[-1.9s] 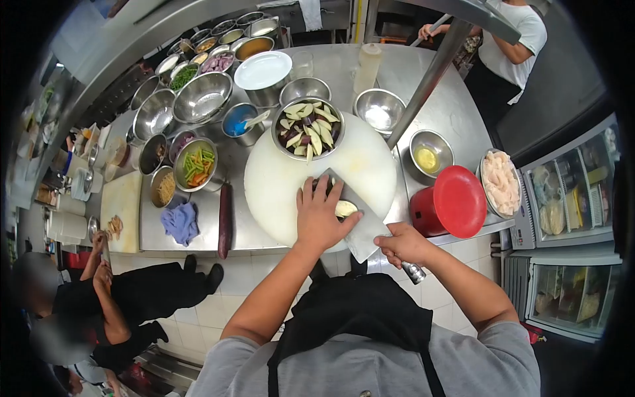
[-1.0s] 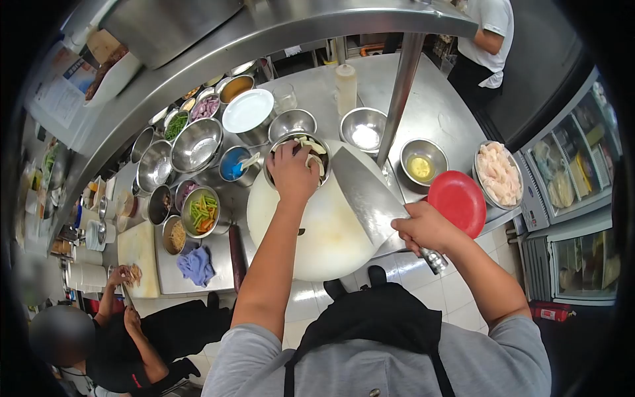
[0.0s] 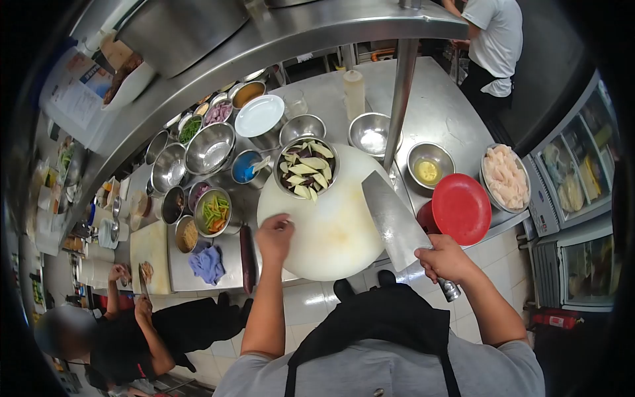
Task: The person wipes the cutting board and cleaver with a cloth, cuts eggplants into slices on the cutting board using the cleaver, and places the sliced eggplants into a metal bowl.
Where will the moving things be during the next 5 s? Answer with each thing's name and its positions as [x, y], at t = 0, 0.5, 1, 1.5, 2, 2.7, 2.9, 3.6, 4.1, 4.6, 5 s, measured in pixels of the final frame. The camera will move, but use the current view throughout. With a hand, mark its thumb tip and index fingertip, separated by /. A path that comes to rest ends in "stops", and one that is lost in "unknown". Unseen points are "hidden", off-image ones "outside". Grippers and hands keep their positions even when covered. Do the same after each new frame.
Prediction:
steel cleaver: [399, 226] [389, 226] [377, 228] [363, 240] [362, 240] [369, 228] [391, 215] [350, 225] [362, 209] [398, 215] [331, 231]
long purple eggplant: [247, 258] [249, 263] [252, 268] [317, 259] [318, 258] [286, 241] [297, 242] [293, 238] [293, 238] [326, 242] [321, 248]
eggplant stem end: hidden hidden [249, 236] [337, 219] [340, 222] [334, 229] [334, 229] hidden hidden hidden hidden
left hand: [289, 222]/[288, 216] [243, 200]/[241, 199] [265, 281]/[257, 274] [318, 275]/[309, 254] [316, 275]/[309, 253] [293, 252]/[279, 236] [325, 237]/[314, 221] outside [311, 361]/[303, 368] [311, 252]/[313, 238] [314, 255]/[311, 249]
right hand: [416, 254]/[423, 258] [412, 256]/[418, 260] [411, 253]/[419, 257] [401, 251]/[410, 248] [402, 256]/[411, 251] [410, 246]/[422, 244] [425, 242]/[438, 239] [385, 227]/[389, 227] [404, 224]/[408, 223] [432, 244]/[437, 242] [368, 244]/[385, 240]

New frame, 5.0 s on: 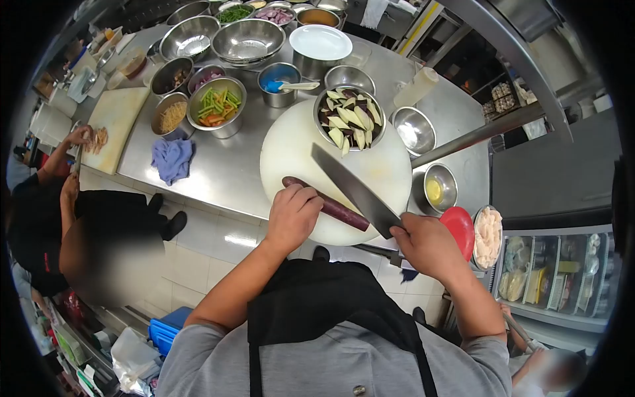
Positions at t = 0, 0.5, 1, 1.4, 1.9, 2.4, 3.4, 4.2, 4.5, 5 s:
steel cleaver: [361, 196] [337, 197] [323, 193] [316, 190] [339, 204] [353, 216] [386, 215] [365, 207] [370, 214] [360, 211]
left hand: [318, 208]/[321, 201] [315, 206]/[317, 200] [313, 206]/[315, 200] [313, 207]/[316, 201] [319, 211]/[320, 201] [319, 211]/[321, 202] [331, 210]/[334, 193] [335, 208]/[343, 202] [335, 206]/[341, 202] [331, 207]/[335, 203]
right hand: [396, 229]/[408, 233] [381, 223]/[392, 220] [360, 214]/[373, 212] [352, 210]/[361, 210] [376, 220]/[386, 216] [390, 240]/[399, 238] [420, 247]/[424, 246] [400, 238]/[405, 236] [410, 246]/[413, 244] [399, 242]/[403, 240]

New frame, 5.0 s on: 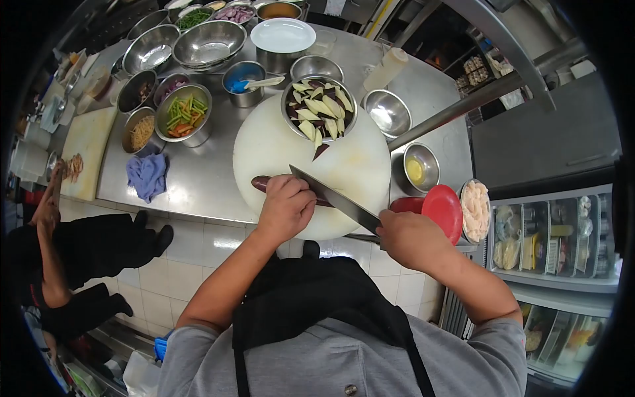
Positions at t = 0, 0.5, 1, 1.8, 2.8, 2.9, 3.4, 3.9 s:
steel cleaver: [340, 202] [333, 193] [354, 207] [322, 190] [325, 193] [320, 191] [319, 188] [326, 200]
left hand: [310, 202]/[314, 198] [299, 208]/[298, 187] [313, 205]/[319, 197] [301, 202]/[307, 197] [293, 197]/[297, 190] [292, 197]/[297, 190] stops
right hand: [384, 229]/[389, 226] [367, 219]/[375, 217] [397, 235]/[401, 233] [362, 217]/[367, 216] [366, 221]/[377, 219] [359, 220]/[370, 218] [365, 217]/[375, 213] [371, 228]/[373, 225]

